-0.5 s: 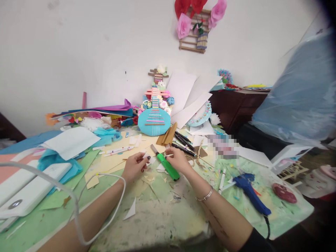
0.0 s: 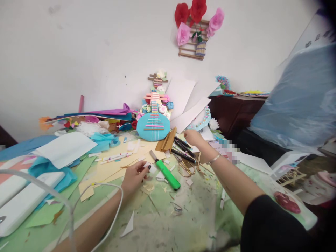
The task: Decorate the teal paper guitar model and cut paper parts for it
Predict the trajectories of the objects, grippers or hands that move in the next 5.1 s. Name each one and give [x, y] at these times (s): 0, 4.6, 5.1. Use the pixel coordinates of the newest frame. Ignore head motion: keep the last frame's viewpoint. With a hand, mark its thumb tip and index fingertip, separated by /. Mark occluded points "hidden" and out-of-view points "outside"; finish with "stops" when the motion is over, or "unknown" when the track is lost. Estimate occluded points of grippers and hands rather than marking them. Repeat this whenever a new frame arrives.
small white paper strip: [148, 165] hidden [72, 136]

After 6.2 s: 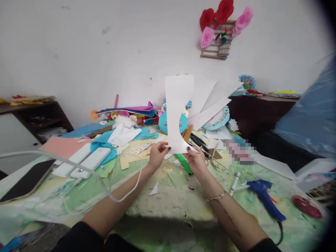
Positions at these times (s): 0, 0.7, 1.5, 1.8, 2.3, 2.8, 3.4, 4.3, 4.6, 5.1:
white paper sheet with curved cutout: [175, 112] [171, 119] [173, 119] [185, 120] [186, 130] [187, 131] [177, 122] [182, 106] [185, 110] [188, 113]
left hand: [171, 148]/[170, 146] [174, 153]/[173, 155] [172, 150]/[173, 152] [168, 147]/[169, 149] [168, 147]/[167, 149] [168, 148]/[167, 151] [170, 150]/[169, 146] [170, 150]/[171, 150] [172, 152]/[172, 152] [172, 154]/[173, 154]
right hand: [187, 148]/[193, 149] [186, 149]/[192, 149] [184, 150]/[186, 146] [191, 147]/[194, 146] [196, 149]/[197, 146] [195, 152]/[198, 145] [187, 149]/[189, 145] [183, 152]/[185, 145] [181, 151]/[183, 149] [179, 154]/[183, 149]

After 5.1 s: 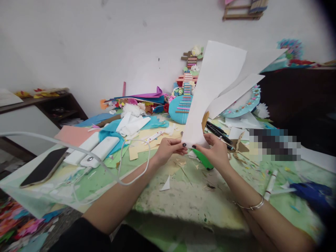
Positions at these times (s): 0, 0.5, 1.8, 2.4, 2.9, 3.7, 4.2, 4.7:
green utility knife: [203, 158] [203, 158] hidden hidden hidden [197, 150] [214, 144] [198, 154]
white paper sheet with curved cutout: [209, 91] [221, 92] [223, 112] [222, 116] [221, 115] [213, 89] [196, 97] [215, 115]
left hand: [187, 144]/[187, 145] [190, 145]/[189, 142] [184, 142]/[181, 137] [184, 141]/[182, 137] [184, 142]/[182, 138] [173, 132]/[170, 129] [163, 128]/[161, 126] [176, 142]/[175, 139]
right hand: [195, 145]/[200, 139] [194, 146]/[199, 140] [188, 149]/[190, 143] [188, 148]/[190, 142] [188, 149]/[190, 142] [197, 159]/[200, 151] [217, 150]/[220, 156] [205, 172]/[200, 160]

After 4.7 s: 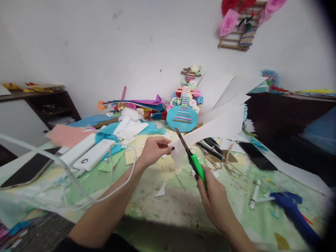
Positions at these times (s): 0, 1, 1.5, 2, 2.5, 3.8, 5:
green utility knife: [194, 161] [187, 163] [187, 164] [188, 167] [187, 163] [188, 167] [190, 170]
white paper sheet with curved cutout: [210, 127] [212, 135] [213, 136] [213, 136] [211, 134] [213, 135] [210, 134]
right hand: [199, 178]/[195, 167] [192, 178]/[190, 165] [193, 180]/[190, 169] [194, 184]/[191, 172] [194, 179]/[190, 170] [194, 185]/[191, 176] [197, 189]/[193, 179]

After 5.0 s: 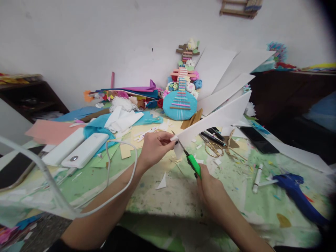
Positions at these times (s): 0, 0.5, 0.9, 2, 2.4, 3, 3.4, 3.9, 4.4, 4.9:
green utility knife: [192, 160] [190, 155] [190, 156] [191, 160] [192, 161] [193, 164] [193, 164] [193, 165] [195, 165] [202, 171]
right hand: [200, 179]/[195, 169] [197, 172]/[193, 165] [197, 173]/[194, 165] [199, 178]/[194, 170] [199, 180]/[195, 172] [201, 182]/[197, 173] [203, 184]/[198, 173] [204, 184]/[198, 177] [204, 184]/[199, 178] [214, 190]/[208, 186]

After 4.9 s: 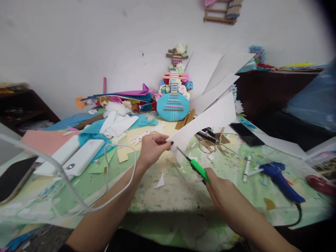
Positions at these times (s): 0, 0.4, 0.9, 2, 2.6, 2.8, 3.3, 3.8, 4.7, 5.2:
green utility knife: [196, 167] [195, 165] [196, 164] [202, 169] [229, 156] [237, 154] [235, 160] [234, 158] [238, 158] [204, 179]
white paper sheet with curved cutout: [205, 120] [210, 119] [210, 113] [215, 109] [201, 100] [209, 86] [206, 80] [198, 84] [173, 97] [171, 112]
small white paper strip: hidden hidden hidden hidden [171, 144] [177, 149] [196, 167] [195, 170] hidden hidden
left hand: [173, 143]/[172, 139] [174, 145]/[173, 141] [172, 141]/[171, 137] [173, 141]/[170, 138] [170, 136]/[166, 133] [177, 138]/[172, 134] [195, 169]/[186, 163] [192, 166]/[191, 160] [193, 152]/[187, 158] [197, 155]/[185, 161]
right hand: [208, 183]/[203, 180] [207, 184]/[201, 176] [216, 188]/[205, 179] [215, 188]/[208, 183] [215, 173]/[219, 170] [212, 164]/[221, 160] [207, 167]/[214, 162] [205, 167]/[213, 167] [225, 170]/[223, 167] [206, 199]/[201, 184]

